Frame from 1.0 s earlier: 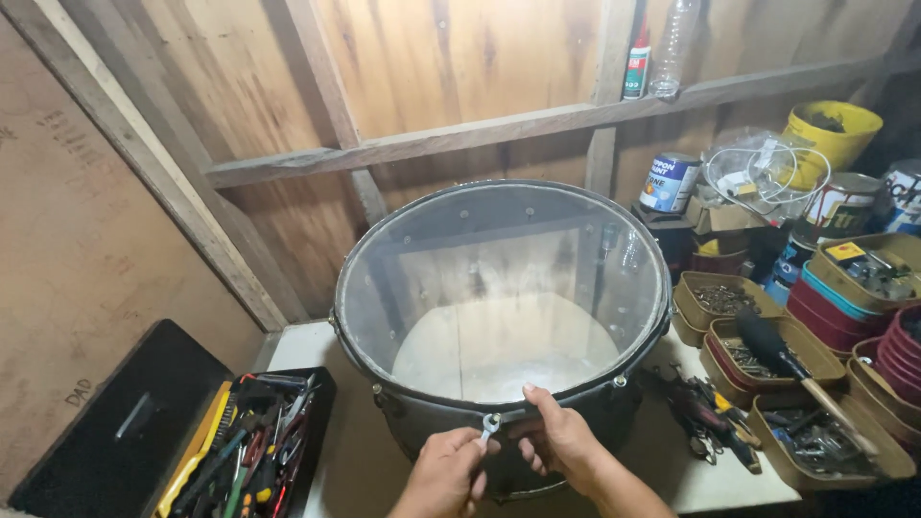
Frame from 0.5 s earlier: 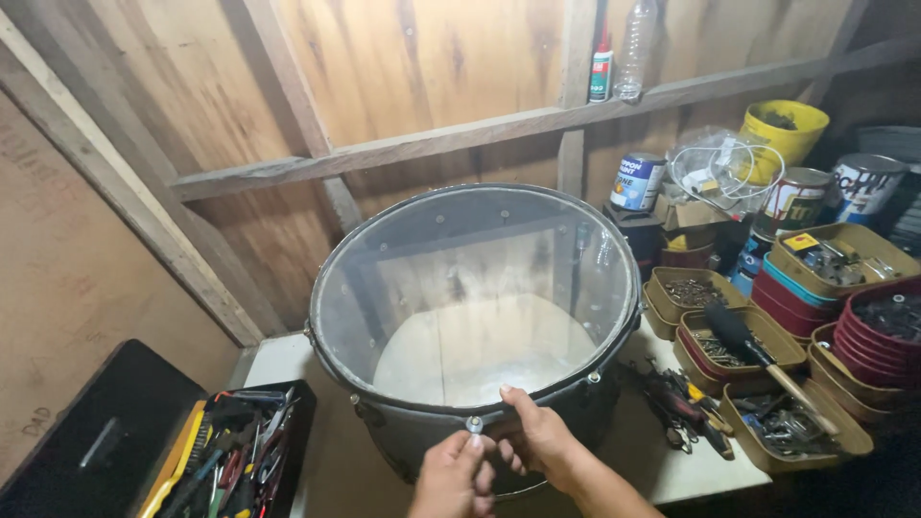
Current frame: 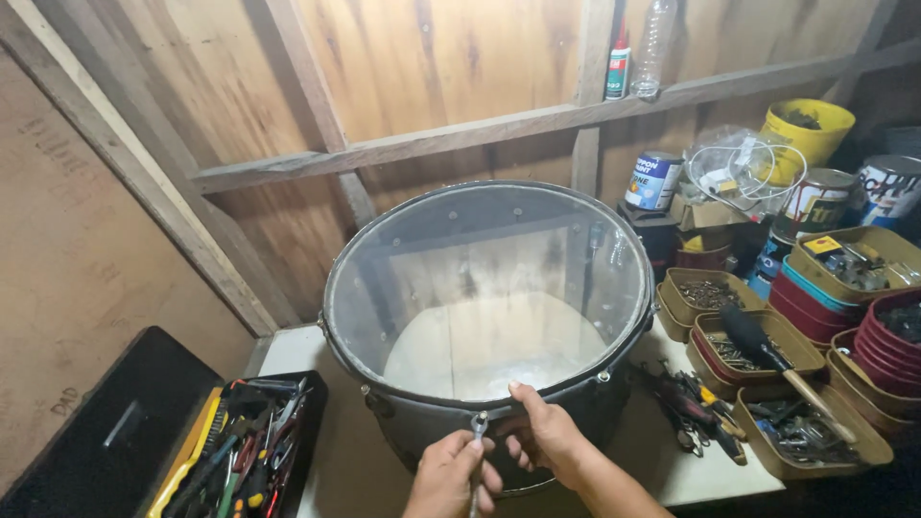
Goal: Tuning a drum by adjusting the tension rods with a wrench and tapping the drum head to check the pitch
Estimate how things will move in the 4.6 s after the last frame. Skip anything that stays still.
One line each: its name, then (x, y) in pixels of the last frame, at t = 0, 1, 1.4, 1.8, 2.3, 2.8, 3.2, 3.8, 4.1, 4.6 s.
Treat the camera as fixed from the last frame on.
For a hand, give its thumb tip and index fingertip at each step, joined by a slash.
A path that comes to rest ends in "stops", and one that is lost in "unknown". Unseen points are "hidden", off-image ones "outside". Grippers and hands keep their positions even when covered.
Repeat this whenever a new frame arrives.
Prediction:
small silver wrench: (476, 463) (475, 446) (511, 467) (471, 427) (440, 435) (410, 442) (350, 424) (346, 440) (368, 413) (353, 451)
left hand: (480, 441)/(494, 451) (476, 447)/(493, 454) (497, 432)/(512, 443) (475, 426)/(487, 444) (430, 462)/(432, 465) (438, 440)/(399, 412) (376, 406)/(347, 380) (370, 431)/(370, 424) (392, 401)/(392, 404) (378, 438)/(374, 431)
right hand: (512, 384)/(502, 437) (512, 384)/(496, 436) (512, 384)/(516, 437) (513, 384)/(497, 438) (589, 412)/(560, 448) (609, 344)/(619, 386) (549, 420)/(545, 437) (550, 409)/(554, 382) (529, 414)/(527, 389) (507, 466)/(508, 447)

